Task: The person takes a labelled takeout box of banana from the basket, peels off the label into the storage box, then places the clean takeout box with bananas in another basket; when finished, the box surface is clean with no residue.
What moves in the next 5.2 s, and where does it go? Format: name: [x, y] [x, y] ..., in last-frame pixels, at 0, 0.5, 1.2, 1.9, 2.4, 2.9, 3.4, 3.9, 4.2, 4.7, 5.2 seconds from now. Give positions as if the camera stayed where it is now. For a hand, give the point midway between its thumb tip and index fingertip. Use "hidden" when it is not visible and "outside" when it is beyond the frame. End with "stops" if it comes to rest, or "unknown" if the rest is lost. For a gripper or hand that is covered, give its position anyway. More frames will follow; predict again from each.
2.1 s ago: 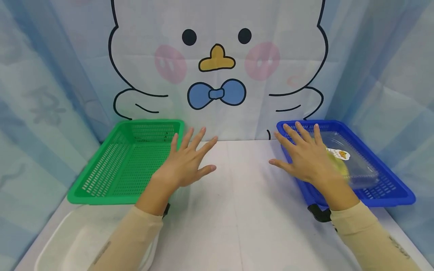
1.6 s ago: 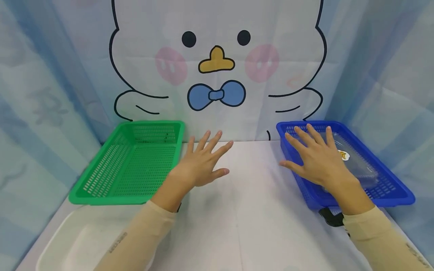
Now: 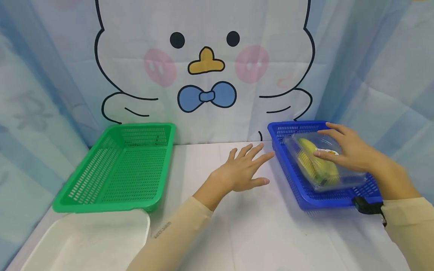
clear plastic takeout box of bananas: [324, 161] [324, 161] [324, 161] [324, 161] [322, 163] [325, 155] [328, 155] [335, 153] [337, 150] [334, 142] [318, 144]
white banana sticker label: [328, 152] [328, 152] [328, 152] [328, 152] [323, 158] [324, 150] [327, 149] [333, 146] [335, 142] [333, 133] [318, 135]
right hand: [317, 144] [327, 140] [330, 144] [330, 154] [332, 158] [333, 151] [339, 149] [345, 145] [349, 141] [347, 133] [332, 131]

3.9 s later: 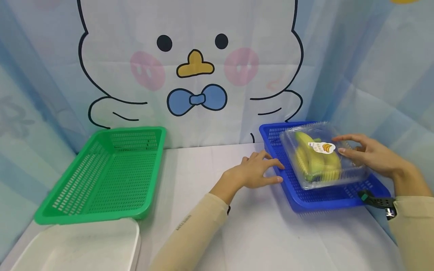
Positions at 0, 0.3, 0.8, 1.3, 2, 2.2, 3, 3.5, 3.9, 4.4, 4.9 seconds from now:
clear plastic takeout box of bananas: [323, 155] [325, 152] [320, 144] [303, 146] [260, 171] [250, 183] [220, 211] [215, 209] [213, 204] [213, 202] [212, 200]
white banana sticker label: [322, 148] [323, 144] [320, 135] [305, 137] [261, 159] [250, 171] [219, 202] [216, 200] [216, 193] [217, 190] [215, 189]
left hand: [282, 174] [277, 175] [252, 169] [233, 162] [208, 161] [204, 164] [195, 190] [192, 201] [189, 201] [190, 203] [195, 201]
right hand: [335, 146] [338, 142] [336, 134] [321, 133] [276, 151] [264, 161] [228, 184] [221, 179] [224, 180] [240, 198] [236, 198]

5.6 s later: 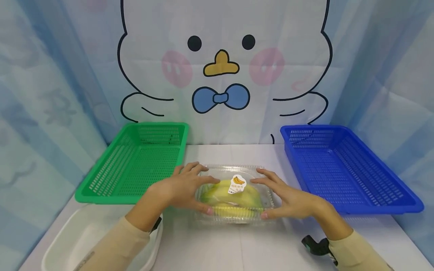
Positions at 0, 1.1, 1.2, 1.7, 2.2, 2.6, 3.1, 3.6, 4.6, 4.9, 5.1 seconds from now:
white banana sticker label: [237, 184] [236, 183] [236, 183] [235, 184] [233, 183] [234, 182] hidden hidden [215, 161] [202, 162] [193, 160]
left hand: [218, 196] [222, 194] [222, 194] [217, 192] [215, 191] [215, 191] [213, 192] [213, 192] [202, 186] [193, 186] [183, 182]
right hand: [257, 196] [245, 187] [242, 186] [237, 189] [239, 191] [237, 187] [241, 177] [244, 170] [219, 169] [206, 169] [198, 166]

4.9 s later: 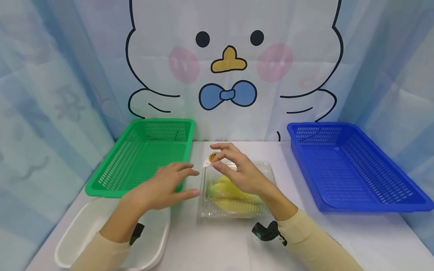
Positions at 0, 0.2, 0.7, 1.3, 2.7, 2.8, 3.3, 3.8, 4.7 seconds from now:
white banana sticker label: [211, 160] [201, 157] [174, 163] [143, 177] [108, 221] [107, 226] hidden hidden [120, 238]
left hand: [201, 183] [192, 179] [164, 179] [133, 186] [91, 209] [90, 210] [95, 209] stops
right hand: [215, 167] [207, 163] [180, 169] [150, 183] [114, 224] [113, 228] [117, 225] [124, 232] [128, 239]

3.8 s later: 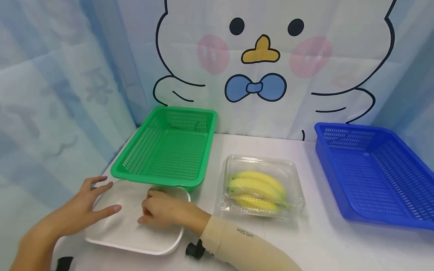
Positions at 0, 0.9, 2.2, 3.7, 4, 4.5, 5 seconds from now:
white banana sticker label: hidden [143, 225] [151, 223] [158, 229] stops
left hand: [119, 195] [119, 195] [116, 195] [158, 160] [180, 161] [204, 165] [217, 164]
right hand: [147, 219] [150, 226] [158, 222] [245, 186] [254, 186] [272, 183] [287, 178]

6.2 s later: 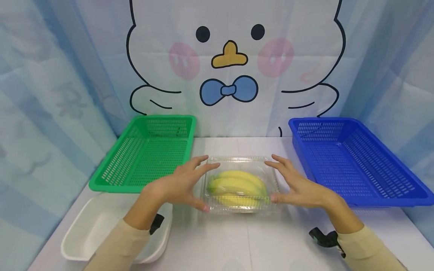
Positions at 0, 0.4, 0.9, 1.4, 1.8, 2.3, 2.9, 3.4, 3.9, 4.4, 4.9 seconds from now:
clear plastic takeout box of bananas: [239, 186] [240, 186] [239, 185] [239, 184] [241, 181] [243, 166] [234, 160] [212, 150] [189, 142] [168, 138] [151, 139]
left hand: [217, 185] [218, 189] [220, 189] [223, 188] [224, 184] [221, 173] [211, 166] [189, 157] [163, 151] [143, 148] [129, 147]
right hand: [267, 179] [267, 187] [265, 185] [265, 185] [269, 182] [271, 173] [264, 166] [242, 156] [217, 147] [197, 139] [179, 142]

